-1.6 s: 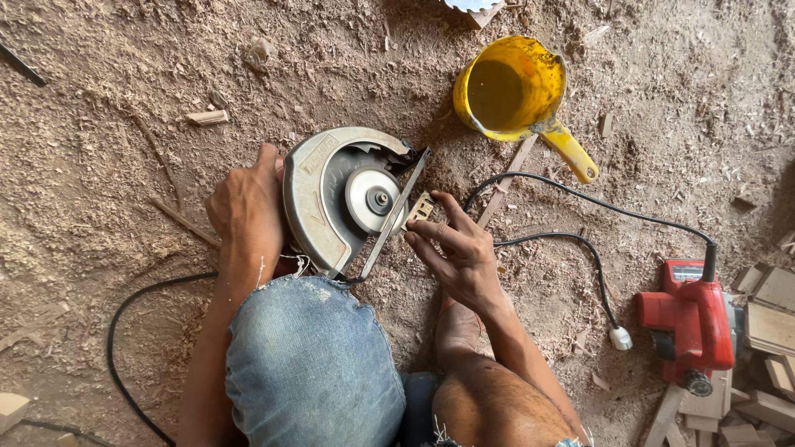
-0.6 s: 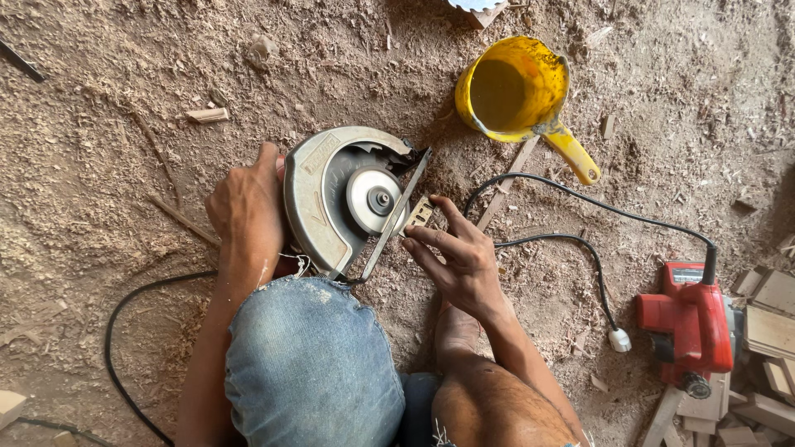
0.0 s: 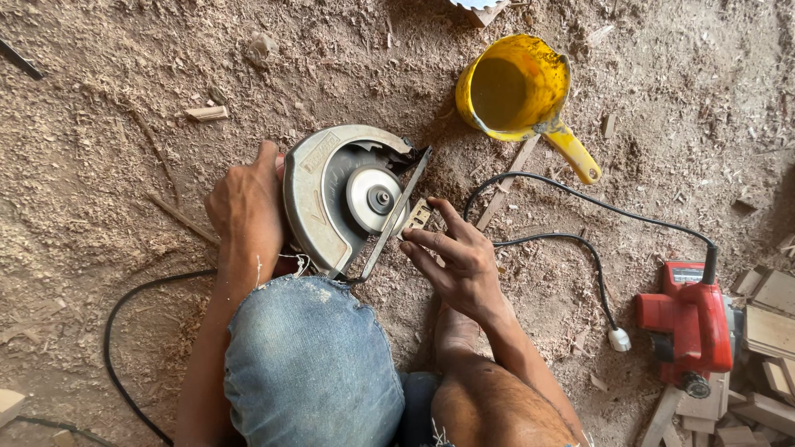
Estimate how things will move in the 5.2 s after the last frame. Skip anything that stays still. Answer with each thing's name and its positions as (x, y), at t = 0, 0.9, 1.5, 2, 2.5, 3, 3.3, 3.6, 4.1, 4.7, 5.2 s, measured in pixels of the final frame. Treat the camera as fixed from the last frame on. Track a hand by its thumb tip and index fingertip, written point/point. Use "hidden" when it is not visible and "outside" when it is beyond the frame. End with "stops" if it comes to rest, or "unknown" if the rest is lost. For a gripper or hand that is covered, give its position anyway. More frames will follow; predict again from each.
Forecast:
circular saw with grinding disc: (350, 201) (351, 200) (351, 200) (351, 200) (351, 198) (351, 197) (351, 196) (352, 194) (351, 192) (347, 182) (340, 180)
slotted metal planer blade: (416, 217) (412, 222) (410, 225) (407, 231) (405, 234) (404, 237) (404, 238) (403, 241) (400, 244) (502, 229) (526, 233)
left hand: (266, 173)/(263, 164) (269, 167)/(263, 163) (270, 165)/(265, 163) (268, 167)/(263, 162) (268, 166)/(263, 161) (267, 166)/(263, 159) (268, 165)/(263, 157) (265, 164)/(264, 158) (264, 159)/(263, 152) (268, 150)/(262, 147) (261, 150)/(264, 143)
right hand: (404, 254)/(408, 232) (400, 259)/(401, 239) (399, 262)/(399, 243) (396, 267)/(395, 247) (394, 273)/(394, 251) (392, 275)/(391, 254) (392, 278)/(392, 256) (389, 279)/(389, 257) (388, 280)/(387, 261) (549, 244)/(519, 228) (571, 236)/(541, 232)

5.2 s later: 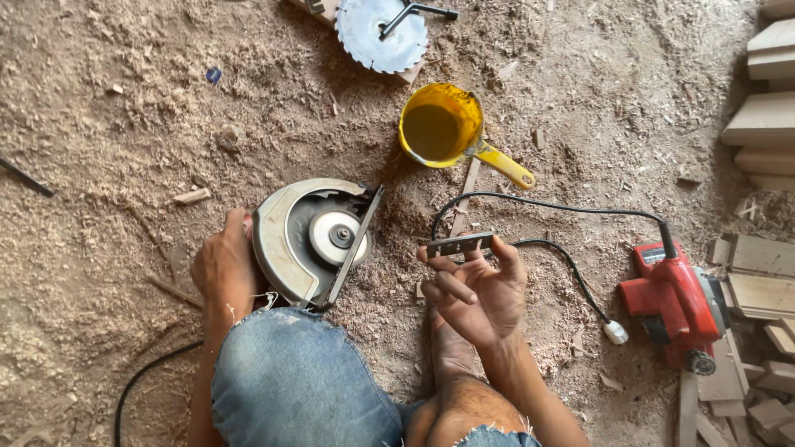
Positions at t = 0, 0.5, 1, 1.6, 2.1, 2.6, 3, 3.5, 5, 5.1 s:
circular saw with grinding disc: (314, 242) (298, 231) (275, 202) (293, 222) stops
slotted metal planer blade: (460, 245) (466, 252) (480, 273) (428, 291) (428, 303) (432, 313) (428, 310) (423, 309) (416, 310) (415, 310)
left hand: (236, 228)/(239, 223) (238, 195)/(245, 217) (209, 173)/(219, 189) (373, 357)/(368, 341) (417, 368)/(421, 355) (414, 375)/(417, 361) (415, 366)/(413, 351) (406, 347)/(405, 329) stops
right hand: (500, 239)/(469, 241) (507, 248)/(480, 248) (522, 272)/(495, 261) (483, 293)/(427, 265) (479, 319)/(433, 276) (481, 300)/(431, 281) (475, 295)/(427, 284) (470, 296)/(419, 284) (465, 318)/(411, 291) (464, 315)/(410, 293)

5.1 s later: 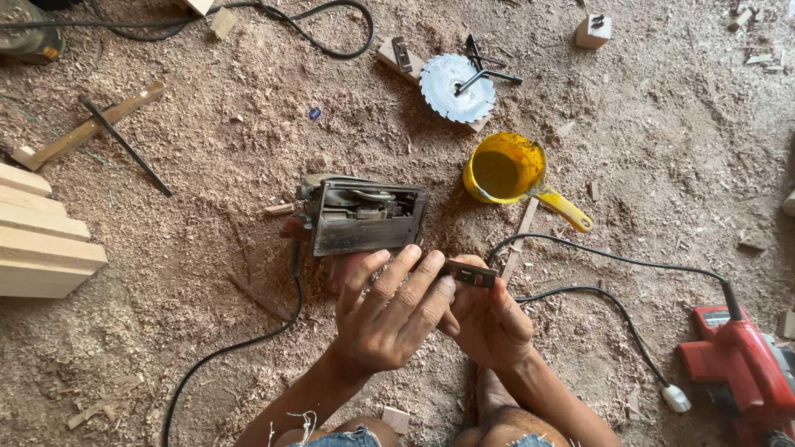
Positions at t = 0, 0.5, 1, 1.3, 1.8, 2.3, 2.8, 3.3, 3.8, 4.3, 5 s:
slotted metal planer blade: (460, 271) (458, 272) (461, 277) (456, 283) (457, 287) (447, 273) (450, 268) (448, 268) (444, 268) (443, 268) (450, 279)
left hand: (449, 296)/(448, 279) (444, 294)/(450, 284) (454, 297)/(466, 286) (452, 298)/(460, 291) (451, 310)/(450, 303) (452, 295)/(440, 278) (445, 284)/(422, 254) (432, 288)/(433, 273) (429, 283)/(429, 265) (435, 287)/(407, 248) (479, 312)/(445, 304)
right hand: (503, 283)/(455, 262) (502, 278)/(463, 271) (485, 288)/(456, 269) (479, 295)/(452, 276) (465, 296)/(449, 277) (473, 290)/(454, 269) (486, 289)/(454, 267) (493, 264)/(454, 269) (482, 264)/(440, 263) (468, 257)/(428, 264) (464, 260)/(454, 287)

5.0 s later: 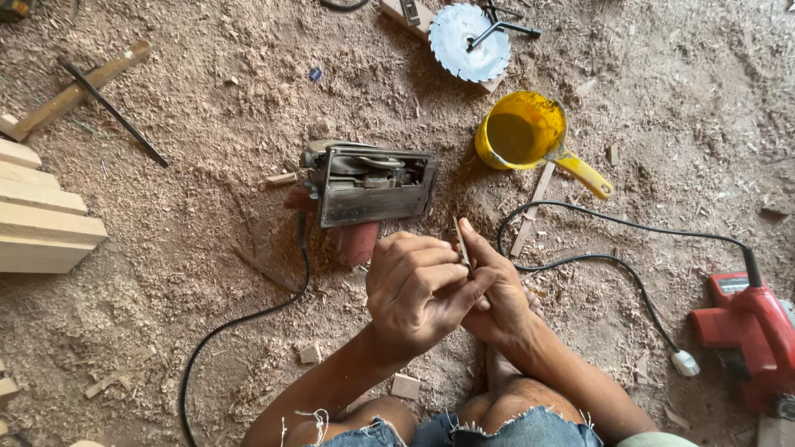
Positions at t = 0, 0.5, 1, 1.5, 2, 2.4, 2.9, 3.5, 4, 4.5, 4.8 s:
slotted metal planer blade: (462, 246) (464, 236) (461, 243) (455, 274) (491, 224) (500, 219) (498, 217) (500, 212) (472, 206) (462, 207) (460, 203)
left hand: (495, 283)/(460, 275) (498, 271)/(465, 265) (450, 259)/(443, 263) (450, 233)/(448, 247) (500, 267)/(477, 237) (513, 254)/(489, 222) (511, 256)/(488, 224) (514, 260)/(489, 229) (436, 198)/(447, 184) stops
right hand: (475, 224)/(465, 254) (471, 217)/(461, 244) (487, 221)/(469, 245) (475, 237)/(455, 255) (504, 199)/(489, 223) (507, 192)/(493, 218) (505, 192)/(492, 218) (513, 193)/(496, 213) (502, 253)/(474, 222) (475, 258)/(473, 229) (470, 253)/(469, 225)

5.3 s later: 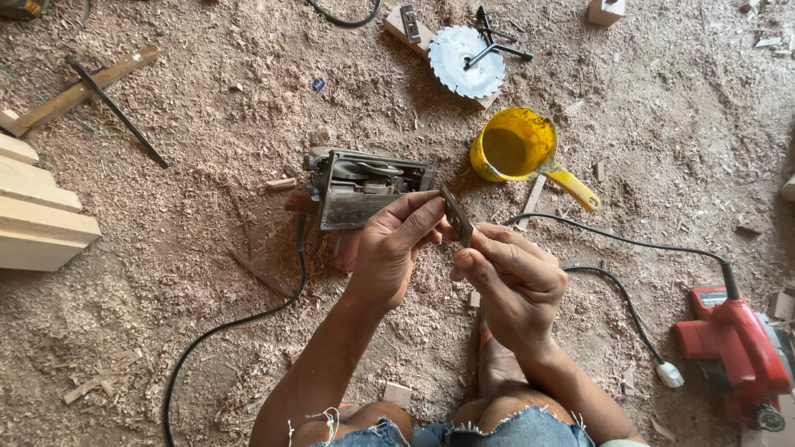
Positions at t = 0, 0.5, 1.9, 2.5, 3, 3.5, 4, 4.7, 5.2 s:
circular saw with grinding disc: (365, 194) (365, 194) (361, 211) (378, 241) (383, 257) (396, 261) (390, 264) (399, 271) (401, 272)
slotted metal planer blade: (457, 216) (453, 222) hidden (504, 189) (500, 189) (499, 155) (517, 207) (455, 262) (452, 264)
left hand: (432, 206)/(444, 198) (431, 211)/(444, 205) (311, 191)/(312, 204) (341, 248)/(314, 217) (345, 259)/(316, 229) (339, 267)/(319, 228) (322, 254)/(317, 235) (323, 256)/(331, 239) (328, 259)/(334, 243)
right hand: (465, 259)/(467, 235) (460, 264)/(462, 235) (517, 161)/(517, 158) (499, 209)/(505, 194) (497, 210)/(496, 191) (517, 170)/(505, 159) (509, 229)/(513, 207) (453, 290)/(453, 270) (451, 290)/(450, 274)

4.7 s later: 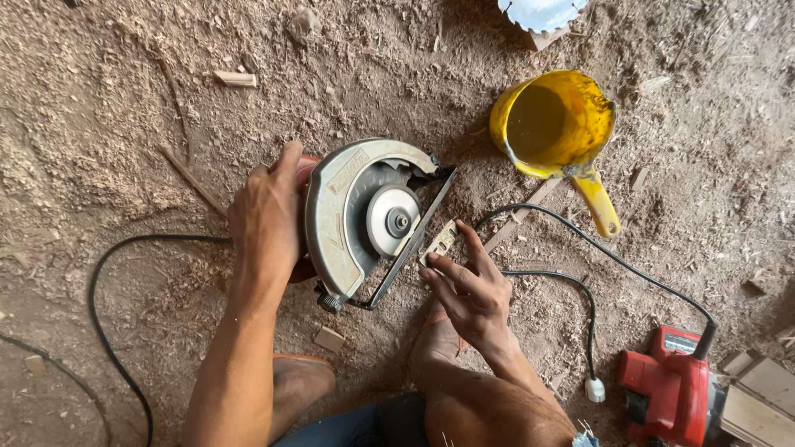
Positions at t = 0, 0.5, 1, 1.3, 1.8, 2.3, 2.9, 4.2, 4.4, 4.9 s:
right hand: (424, 273)/(433, 254) (422, 269)/(428, 250) (422, 270)/(427, 251) (422, 270)/(425, 252) (421, 271)/(427, 251) (423, 270)/(427, 252) (420, 273)/(424, 256) (412, 280)/(419, 260) stops

